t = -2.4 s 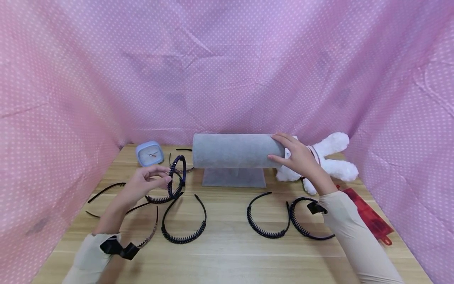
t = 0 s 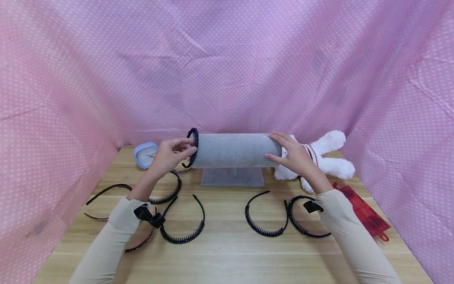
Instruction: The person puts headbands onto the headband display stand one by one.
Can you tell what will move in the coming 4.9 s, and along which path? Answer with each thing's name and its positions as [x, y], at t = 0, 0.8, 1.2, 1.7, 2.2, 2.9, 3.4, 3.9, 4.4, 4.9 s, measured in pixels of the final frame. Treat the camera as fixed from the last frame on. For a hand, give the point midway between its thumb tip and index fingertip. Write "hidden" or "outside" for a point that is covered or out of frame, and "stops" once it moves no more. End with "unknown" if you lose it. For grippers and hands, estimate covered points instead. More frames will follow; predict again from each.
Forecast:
black toothed headband: [194, 148] [198, 149] [199, 150] [202, 151] [209, 151] [218, 151] [224, 151] [234, 150] [240, 150] [247, 150]
left hand: [192, 146] [194, 146] [199, 146] [203, 146] [209, 146] [219, 145] [225, 145] [235, 146] [242, 146] [249, 145]

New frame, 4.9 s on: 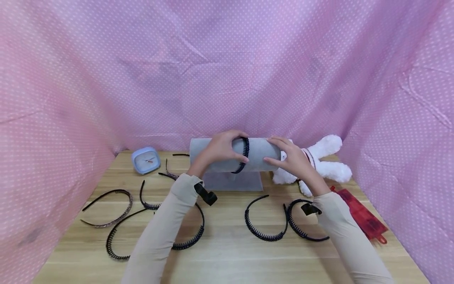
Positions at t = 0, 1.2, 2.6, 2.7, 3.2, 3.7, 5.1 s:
black toothed headband: [245, 154] [255, 154] stops
black toothed headband: [184, 227] [184, 227] [184, 227] [184, 227] [184, 227] [192, 219] [202, 213]
left hand: [247, 149] [256, 149] [202, 201] [200, 206] [189, 232] [198, 222] [204, 230]

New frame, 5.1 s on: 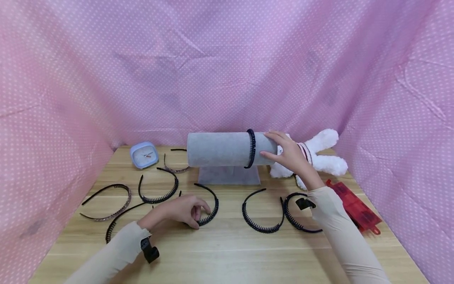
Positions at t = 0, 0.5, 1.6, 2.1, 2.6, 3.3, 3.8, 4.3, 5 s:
black toothed headband: [199, 207] [200, 200] [178, 174] [172, 164] [172, 153] [184, 138] [191, 141] [190, 147] [191, 149]
left hand: [202, 224] [197, 213] [168, 171] [158, 163] [161, 152] [175, 138] [186, 143] [191, 142] [194, 142]

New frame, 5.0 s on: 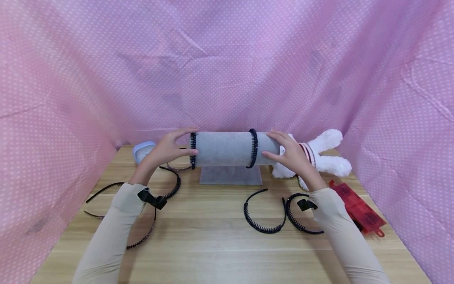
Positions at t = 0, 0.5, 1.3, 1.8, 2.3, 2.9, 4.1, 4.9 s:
black toothed headband: [193, 149] [200, 150] [221, 150] [233, 150] [240, 150] [240, 149] [242, 149] [247, 150]
left hand: [196, 141] [203, 142] [225, 143] [237, 143] [244, 144] [244, 144] [245, 146] [249, 142]

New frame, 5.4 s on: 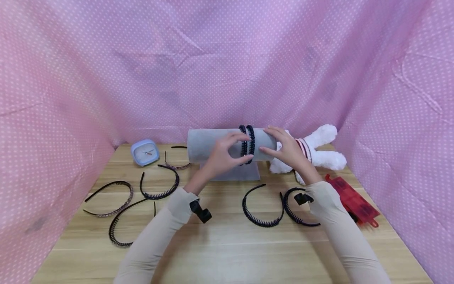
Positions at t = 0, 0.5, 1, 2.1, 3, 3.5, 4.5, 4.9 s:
black toothed headband: [262, 207] [262, 207] [263, 208] [257, 202] [237, 190] [193, 178] [181, 140] [191, 141]
left hand: [251, 150] [261, 196] [258, 224] [258, 217] [231, 193] [193, 176] [173, 136] [186, 137]

